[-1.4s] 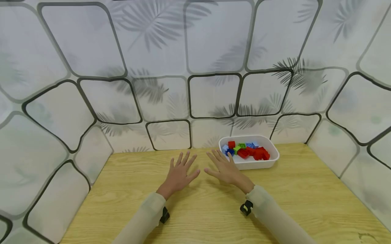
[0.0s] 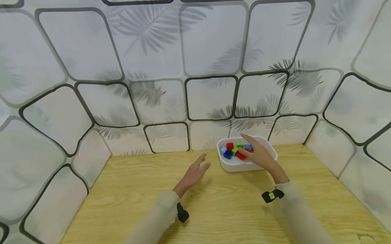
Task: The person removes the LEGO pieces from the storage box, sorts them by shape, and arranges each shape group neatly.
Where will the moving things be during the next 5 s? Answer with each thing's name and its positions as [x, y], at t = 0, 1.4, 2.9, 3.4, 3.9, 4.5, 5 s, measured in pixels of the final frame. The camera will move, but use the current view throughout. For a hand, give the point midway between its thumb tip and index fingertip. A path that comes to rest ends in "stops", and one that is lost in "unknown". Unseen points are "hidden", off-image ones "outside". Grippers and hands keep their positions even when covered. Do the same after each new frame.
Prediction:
white plastic storage box: [247, 155] [246, 155] [198, 167] stops
red curved LEGO brick: [241, 156] [241, 156] [241, 156] [241, 156] [241, 156] [241, 156] [195, 166]
left hand: [208, 157] [219, 155] [170, 169] [170, 166] stops
right hand: [240, 142] [273, 148] [225, 160] [225, 160] [223, 156] [199, 162] [194, 167]

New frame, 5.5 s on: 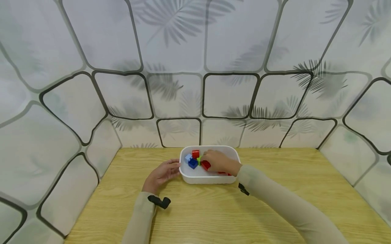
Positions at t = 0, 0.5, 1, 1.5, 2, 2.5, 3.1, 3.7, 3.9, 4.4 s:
red curved LEGO brick: [206, 165] [206, 165] [205, 168] [210, 163] [211, 173] [204, 194] [203, 196] [206, 196] [208, 196] [204, 197]
right hand: [204, 166] [204, 167] [202, 170] [205, 165] [208, 176] [203, 197] [202, 199] [206, 198] [206, 197] [201, 197]

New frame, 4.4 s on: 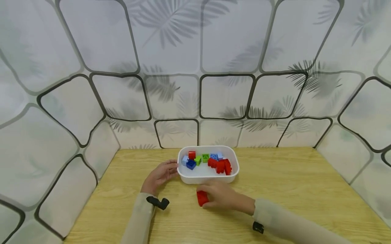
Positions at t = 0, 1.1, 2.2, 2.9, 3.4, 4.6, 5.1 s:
red curved LEGO brick: [202, 198] [186, 196] stops
right hand: [199, 198] [183, 196] [185, 195] [216, 166] stops

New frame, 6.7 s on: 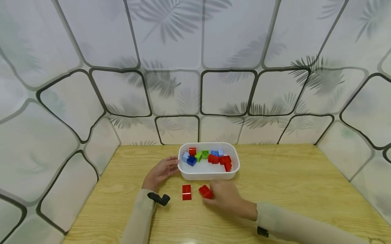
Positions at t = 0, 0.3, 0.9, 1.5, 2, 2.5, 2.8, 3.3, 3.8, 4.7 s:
right hand: [207, 197] [204, 197] [203, 201] [200, 196] [201, 194] [200, 190] [204, 176] [216, 160] [214, 159] [214, 157]

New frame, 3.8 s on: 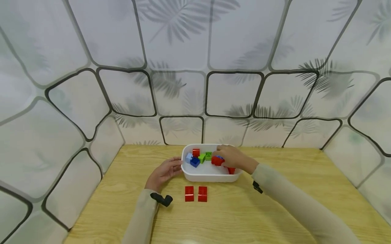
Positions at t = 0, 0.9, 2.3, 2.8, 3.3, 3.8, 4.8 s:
red curved LEGO brick: [217, 161] [218, 162] [217, 161] [219, 166] [219, 182] [220, 193] [218, 195]
right hand: [218, 161] [217, 159] [218, 162] [220, 168] [220, 182] [221, 194] [219, 195]

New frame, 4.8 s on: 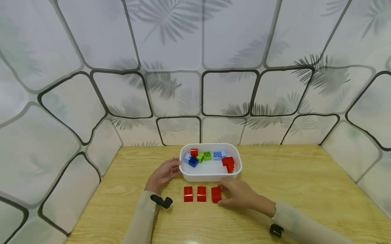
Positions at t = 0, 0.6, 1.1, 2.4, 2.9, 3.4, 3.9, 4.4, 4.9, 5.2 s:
right hand: [218, 195] [216, 194] [216, 195] [221, 184] [230, 157] stops

